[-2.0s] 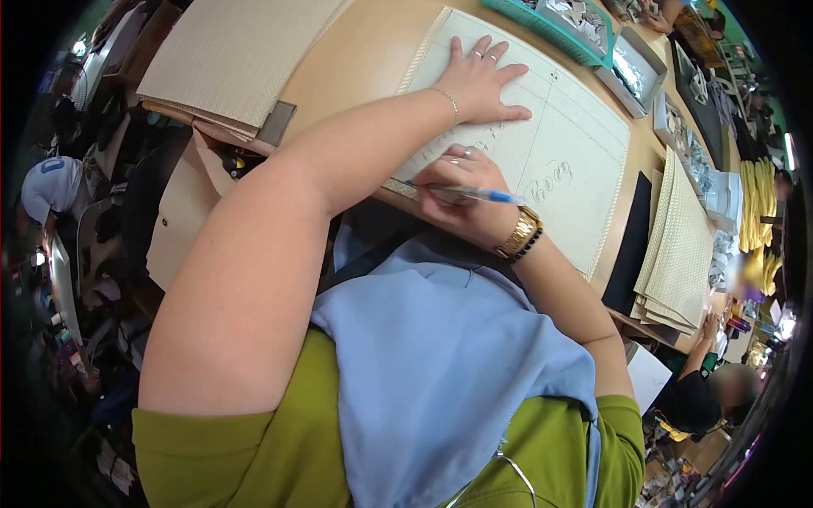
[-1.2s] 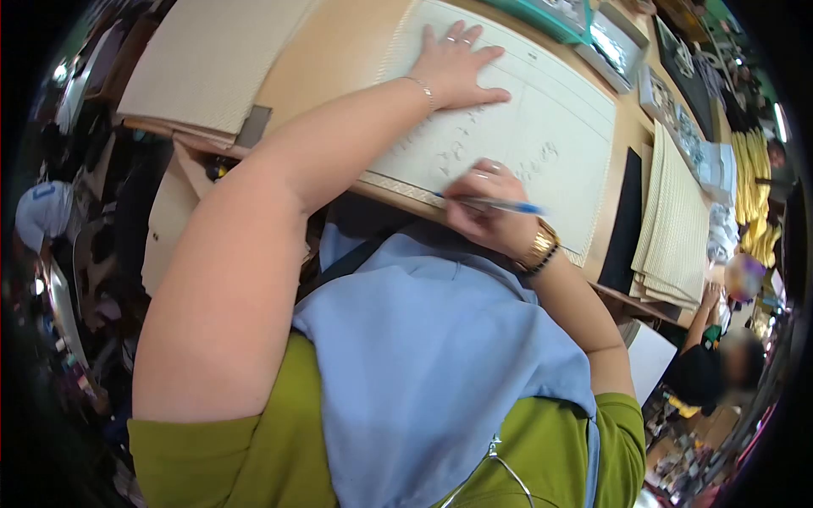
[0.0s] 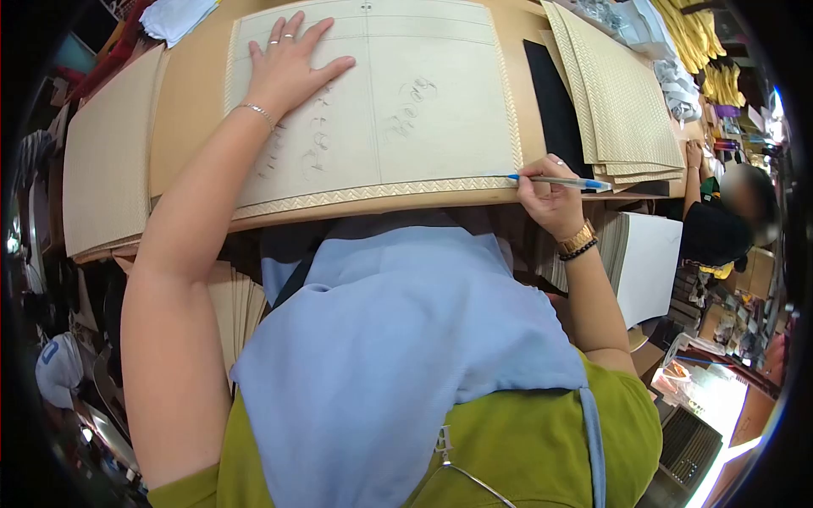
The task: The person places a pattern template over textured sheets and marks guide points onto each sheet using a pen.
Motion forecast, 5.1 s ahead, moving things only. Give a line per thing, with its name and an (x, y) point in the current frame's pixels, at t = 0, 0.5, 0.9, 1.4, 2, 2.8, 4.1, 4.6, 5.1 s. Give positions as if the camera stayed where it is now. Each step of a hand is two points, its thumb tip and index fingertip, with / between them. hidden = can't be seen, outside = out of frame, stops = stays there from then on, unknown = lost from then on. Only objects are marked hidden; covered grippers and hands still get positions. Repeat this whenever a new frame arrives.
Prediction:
blue ballpoint pen: (559, 180) (444, 175) (443, 180) (444, 177) (443, 180) (515, 142) (497, 120) (680, 118) (639, 128)
card pattern template with handwriting: (372, 102) (372, 97) (371, 98) (372, 98) (372, 99) (371, 103) (289, 42) (291, 56) (316, 71)
cream woven-texture sheet: (373, 107) (373, 107) (373, 107) (373, 107) (373, 107) (373, 107) (396, 121) (626, 94) (621, 91)
left hand: (346, 64)/(326, 20) (348, 66)/(324, 21) (348, 65)/(319, 23) (348, 65)/(320, 22) (348, 64)/(319, 23) (350, 84)/(324, 35) (144, 120)/(165, 97) (146, 118)/(172, 97) (159, 111)/(191, 84)
right hand: (519, 177)/(521, 176) (402, 186)/(404, 184) (399, 190)/(402, 188) (399, 187)/(402, 186) (398, 190)/(400, 187) (497, 135)/(511, 113) (483, 118)/(490, 94) (674, 112)/(688, 110) (632, 93)/(621, 91)

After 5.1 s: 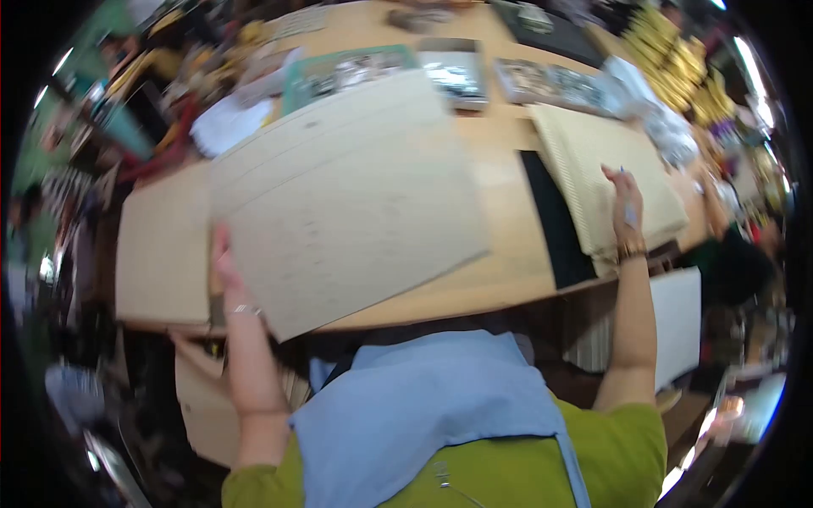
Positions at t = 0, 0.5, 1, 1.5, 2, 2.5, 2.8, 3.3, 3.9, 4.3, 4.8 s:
blue ballpoint pen: (628, 203) (614, 240) (689, 246) (629, 235) (518, 220) (513, 208) (513, 201) (492, 164) stops
card pattern template with handwriting: (349, 203) (447, 162) (572, 116) (479, 199) (392, 219) (388, 216) (387, 217) (393, 221) stops
cream woven-texture sheet: (163, 248) (159, 254) (305, 245) (361, 229) (384, 223) (383, 221) (390, 224) stops
left hand: (222, 225)/(247, 206) (214, 231)/(184, 222) (291, 237)/(279, 202) (332, 212)/(310, 186) (302, 195)/(279, 172) stops
right hand: (614, 173)/(607, 173) (580, 201)/(569, 188) (685, 195)/(672, 177) (598, 195)/(584, 197) (498, 202)/(507, 179) (491, 195)/(501, 172) (490, 197)/(500, 178) (469, 168)/(479, 148) stops

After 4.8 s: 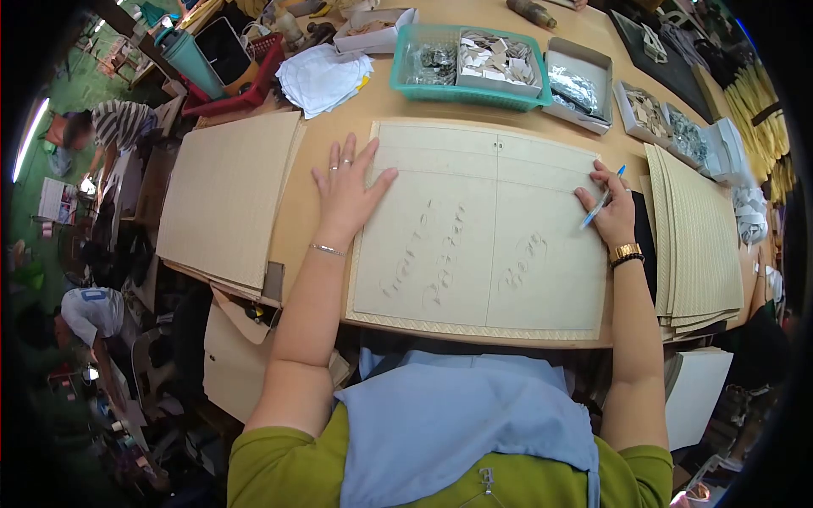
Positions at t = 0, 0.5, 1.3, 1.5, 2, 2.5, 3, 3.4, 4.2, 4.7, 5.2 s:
blue ballpoint pen: (602, 199) (601, 195) (550, 127) (439, 98) (469, 104) (532, 122) stops
right hand: (579, 194)/(593, 177) (578, 190)/(594, 178) (512, 116)/(505, 106) (406, 112)/(409, 111) (435, 115)/(439, 113) (503, 131)/(510, 134) (498, 137)/(507, 138) (500, 138)/(508, 139) (508, 141)/(513, 142) stops

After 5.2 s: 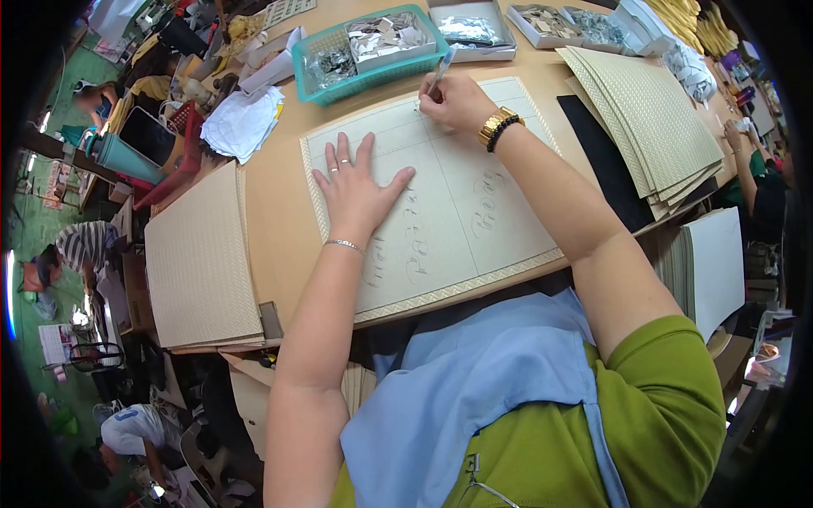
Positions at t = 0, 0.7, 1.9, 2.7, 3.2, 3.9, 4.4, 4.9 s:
blue ballpoint pen: (437, 77) (429, 77) (438, 291) (599, 244) (603, 242) (541, 259) (533, 267) (532, 267)
right hand: (423, 101)/(427, 99) (416, 103)/(420, 101) (412, 305)/(411, 301) (566, 252)/(567, 251) (571, 249)/(573, 248) (504, 275)/(503, 274) (500, 274)/(497, 276) (496, 277)/(497, 276)

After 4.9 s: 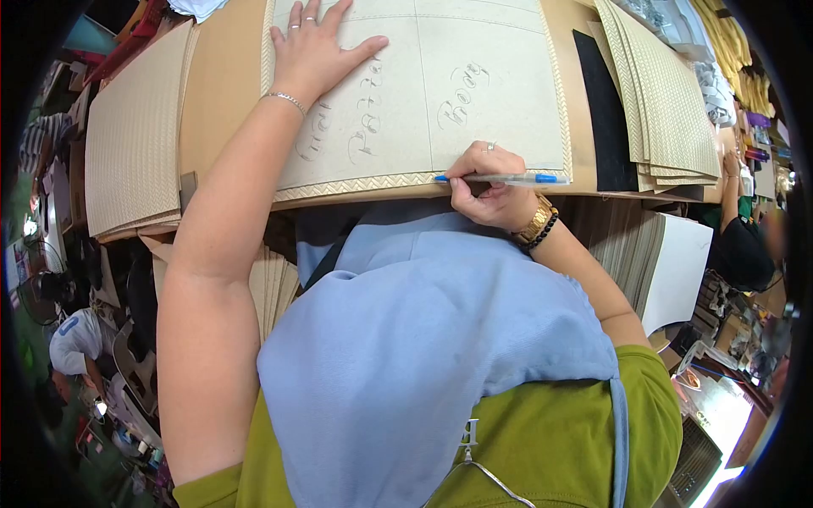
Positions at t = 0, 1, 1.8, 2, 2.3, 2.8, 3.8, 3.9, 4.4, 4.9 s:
blue ballpoint pen: (500, 179) (587, 138) (575, 145) (571, 146) (580, 146) stops
card pattern template with handwriting: (420, 83) hidden (415, 73) (411, 71) (410, 59) outside outside stops
right hand: (455, 179)/(456, 178) (564, 108)/(564, 95) (547, 131)/(562, 111) (546, 133)/(558, 113) (556, 127)/(563, 110) (570, 120)/(569, 106) stops

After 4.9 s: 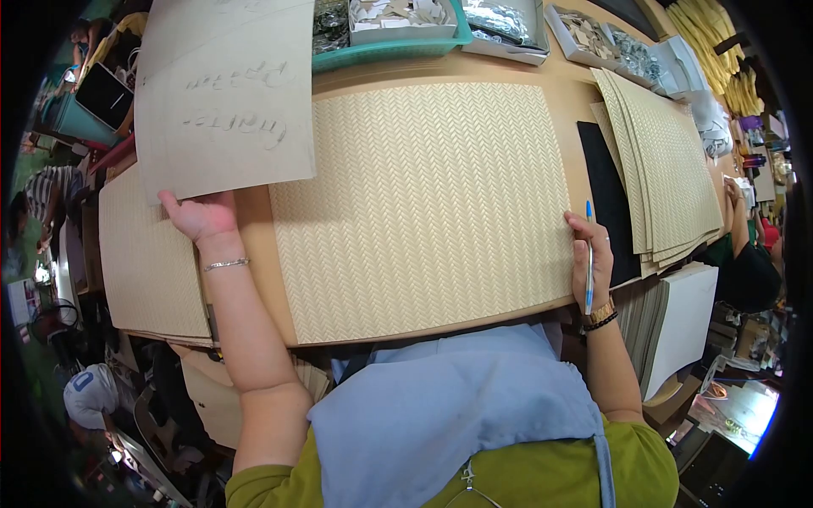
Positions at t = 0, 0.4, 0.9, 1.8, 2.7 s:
blue ballpoint pen: (589, 258) (590, 257) (590, 253) (593, 252) (468, 105)
card pattern template with handwriting: (226, 79) (215, 86) (222, 91) (217, 96) (215, 102)
right hand: (575, 238)/(571, 221) (575, 239)/(571, 219) (576, 238)/(571, 220) (588, 239)/(574, 220) (443, 101)/(443, 85)

